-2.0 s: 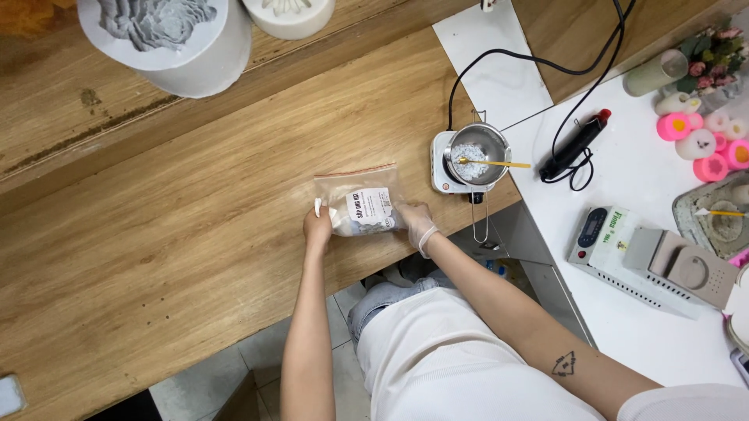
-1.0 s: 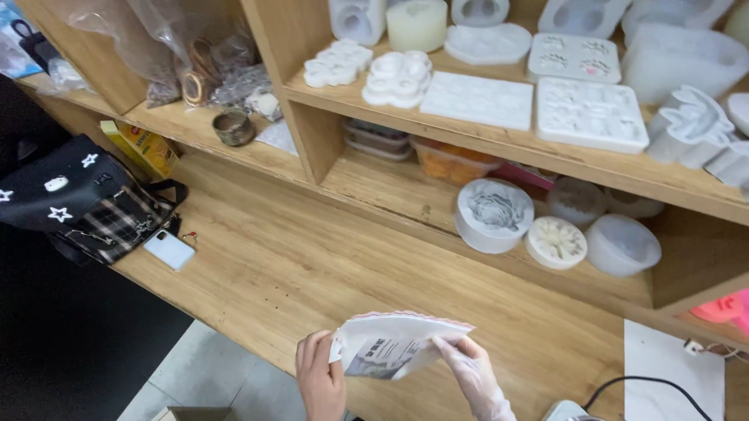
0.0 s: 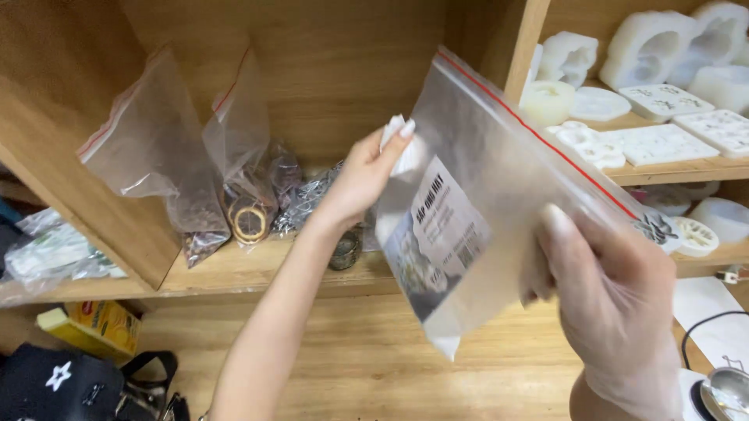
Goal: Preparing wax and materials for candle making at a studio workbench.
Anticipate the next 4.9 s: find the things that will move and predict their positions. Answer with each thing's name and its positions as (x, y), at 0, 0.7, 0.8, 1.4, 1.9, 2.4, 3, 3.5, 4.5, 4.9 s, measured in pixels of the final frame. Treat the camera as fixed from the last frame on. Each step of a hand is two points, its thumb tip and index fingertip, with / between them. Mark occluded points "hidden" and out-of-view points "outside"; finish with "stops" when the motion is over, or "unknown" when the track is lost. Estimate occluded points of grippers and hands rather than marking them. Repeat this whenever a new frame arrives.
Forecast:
large labeled zip bag of wax pellets: (480, 205) (427, 139) (426, 139) (416, 151) stops
crumpled white tissue: (400, 143) (406, 91) (408, 87) (351, 111) (305, 326) (309, 414) (284, 382) (265, 286) (302, 148) (298, 145)
small zip bag of seashells: (361, 209) (361, 209) (361, 209) (361, 209) (361, 209) (361, 209) (361, 209) (361, 209) (351, 170) (353, 149)
clear bag of candle wicks: (309, 199) (309, 199) (309, 199) (309, 199) (309, 199) (309, 199) (309, 199) (309, 199) (330, 139) (322, 128)
left hand: (406, 131)/(419, 143) (411, 87)/(416, 85) (410, 83)/(415, 85) (343, 94)/(350, 102) (282, 319)/(291, 299) (288, 393)/(299, 381) (262, 366)/(292, 357) (261, 287)/(270, 271) (304, 164)/(296, 138) (304, 157)/(294, 134)
right hand: (553, 220)/(535, 254) (451, 166)/(485, 199) (461, 180)/(493, 213) (559, 281)/(560, 294) (474, 358)/(461, 368) (387, 336)/(376, 333) (380, 262)/(380, 249) (379, 219)/(385, 207) (324, 188)/(366, 169) (341, 181)/(373, 126)

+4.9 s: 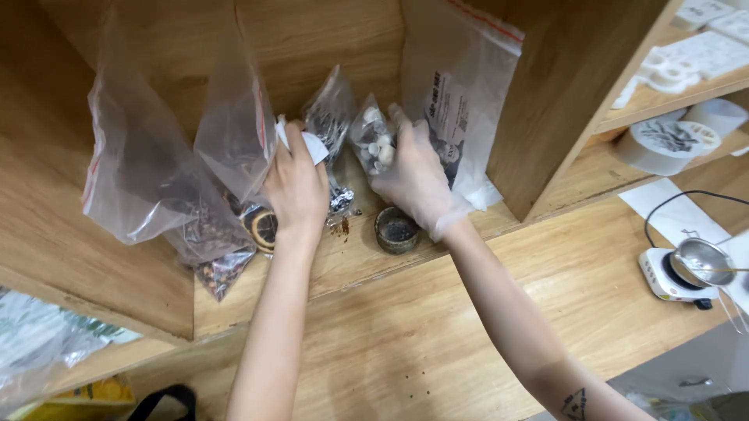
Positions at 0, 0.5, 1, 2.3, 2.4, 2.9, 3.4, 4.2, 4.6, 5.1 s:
crumpled white tissue: (304, 143) (328, 144) (316, 173) (650, 416) (653, 391) (661, 329) outside outside outside outside
small zip bag of seashells: (376, 138) (448, 246) (546, 329) outside outside outside outside outside outside outside
clear bag of candle wicks: (330, 117) (374, 137) (388, 188) hidden hidden hidden hidden hidden hidden hidden
left hand: (311, 157)/(298, 131) (360, 158)/(329, 126) (341, 196)/(335, 175) (648, 388)/(654, 399) (650, 366)/(660, 372) (652, 305)/(666, 310) outside outside outside outside
right hand: (373, 179)/(400, 108) (461, 256)/(471, 254) (553, 339)/(560, 358) outside outside outside outside outside outside outside

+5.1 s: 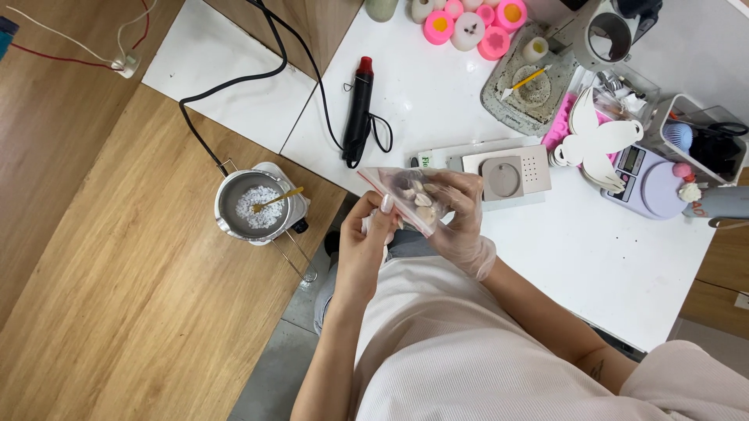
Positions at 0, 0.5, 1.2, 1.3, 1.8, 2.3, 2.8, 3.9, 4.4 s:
crumpled white tissue: (370, 225) (368, 216) (372, 205) (373, 202) (372, 202) (394, 225) (394, 225) (404, 212) (411, 211)
small zip bag of seashells: (405, 198) (408, 187) (409, 178) (409, 176) (407, 171) (394, 168) (394, 170) (407, 162) (411, 162)
left hand: (386, 202)/(393, 212) (387, 191)/(399, 205) (390, 180)/(401, 192) (393, 178)/(400, 190) (388, 175)/(400, 189) (369, 169)/(389, 182) (367, 171)/(383, 181) (379, 163)/(392, 174) (384, 162)/(394, 167)
right hand: (404, 208)/(432, 188) (409, 201)/(433, 179) (416, 196)/(435, 173) (416, 195)/(435, 172) (413, 191)/(434, 167) (403, 187)/(423, 166) (405, 188)/(422, 168) (422, 183)/(434, 156) (430, 189)/(443, 158)

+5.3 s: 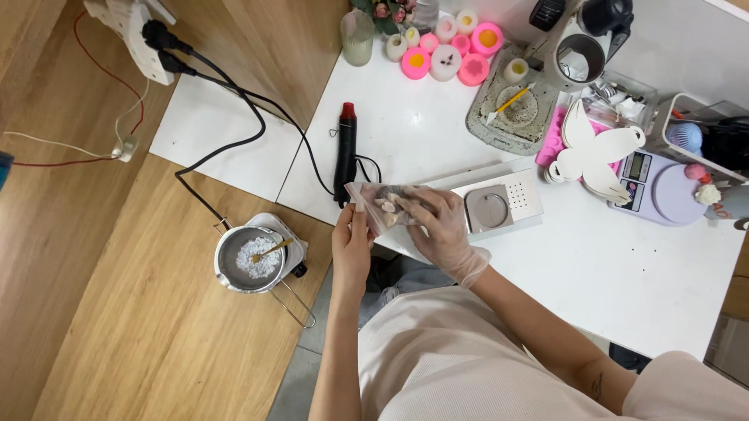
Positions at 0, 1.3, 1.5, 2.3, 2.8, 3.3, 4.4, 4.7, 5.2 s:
crumpled white tissue: hidden hidden hidden (344, 244) (363, 246) (369, 246) hidden hidden (261, 234)
small zip bag of seashells: (382, 206) (366, 217) (370, 216) (367, 214) (370, 210) (379, 211) (330, 249) (324, 260) (317, 258)
left hand: (358, 209)/(372, 209) (370, 223)/(369, 223) (374, 226)/(371, 228) (351, 230)/(350, 237) (352, 241)/(354, 224) (357, 241)/(371, 220) (287, 215)/(327, 205) (297, 212)/(342, 217) (262, 227)/(297, 199)
right hand: (411, 218)/(399, 198) (374, 230)/(375, 222) (389, 216)/(392, 208) (379, 206)/(385, 202) (385, 198)/(389, 189) (414, 198)/(418, 192) (367, 278)/(376, 271) (354, 277)/(348, 262) (349, 303)/(328, 264)

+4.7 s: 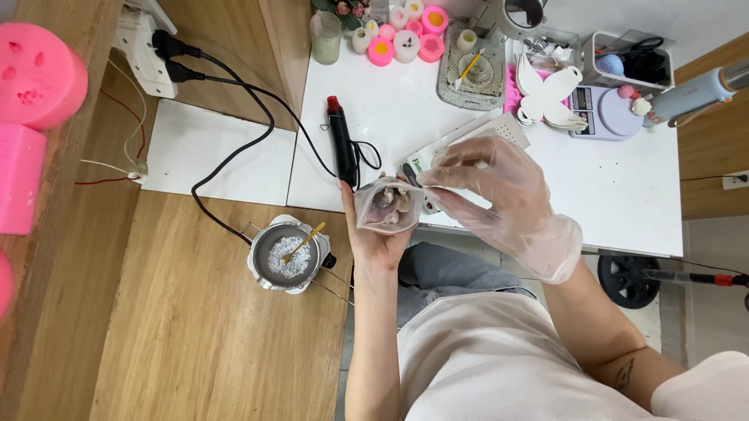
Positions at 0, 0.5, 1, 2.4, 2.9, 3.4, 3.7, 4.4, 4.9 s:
crumpled white tissue: hidden (320, 201) (355, 174) hidden hidden hidden hidden hidden hidden
small zip bag of seashells: (387, 206) (386, 200) (426, 171) (480, 132) (475, 128) (460, 146) (458, 148) (435, 154) (433, 153)
small round cream seashell: hidden hidden hidden hidden hidden (551, 73) (545, 77) (523, 102) (516, 101)
left hand: (337, 184)/(382, 176) (323, 189)/(343, 162) (358, 168)/(365, 134) (429, 122)/(451, 111) (427, 116)/(429, 110) (422, 128)/(435, 126) (420, 131)/(437, 126) (395, 141)/(414, 138) (394, 138)/(413, 133)
right hand: (437, 192)/(434, 171) (431, 225)/(408, 189) (476, 194)/(477, 151) (518, 144)/(512, 119) (519, 142)/(524, 120) (512, 129)/(509, 125) (511, 132)/(505, 133) (505, 127)/(507, 130) (501, 128)/(507, 130)

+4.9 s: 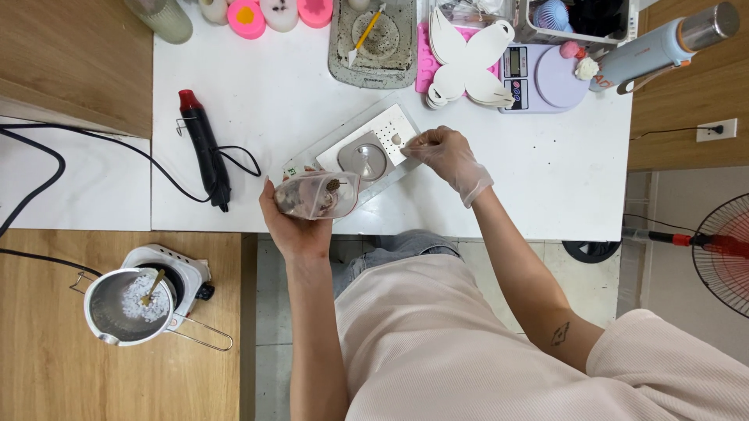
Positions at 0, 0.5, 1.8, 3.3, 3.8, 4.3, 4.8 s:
small zip bag of seashells: (316, 195) (326, 205) (339, 195) (337, 194) (326, 193) (329, 189) (304, 194)
small speckled seashell: hidden hidden hidden (372, 183) (413, 155) (395, 159) hidden
left hand: (264, 184)/(290, 173) (254, 182)/(280, 152) (285, 182)/(316, 170) (287, 185)/(322, 166) (276, 186)/(307, 168) (260, 185)/(285, 160) (245, 195)/(221, 165)
right hand: (404, 152)/(415, 149) (399, 227)/(399, 226) (365, 214)/(375, 184) (384, 191)/(375, 177) (431, 148)/(415, 145) (412, 154)/(405, 162) (370, 152)/(342, 163)

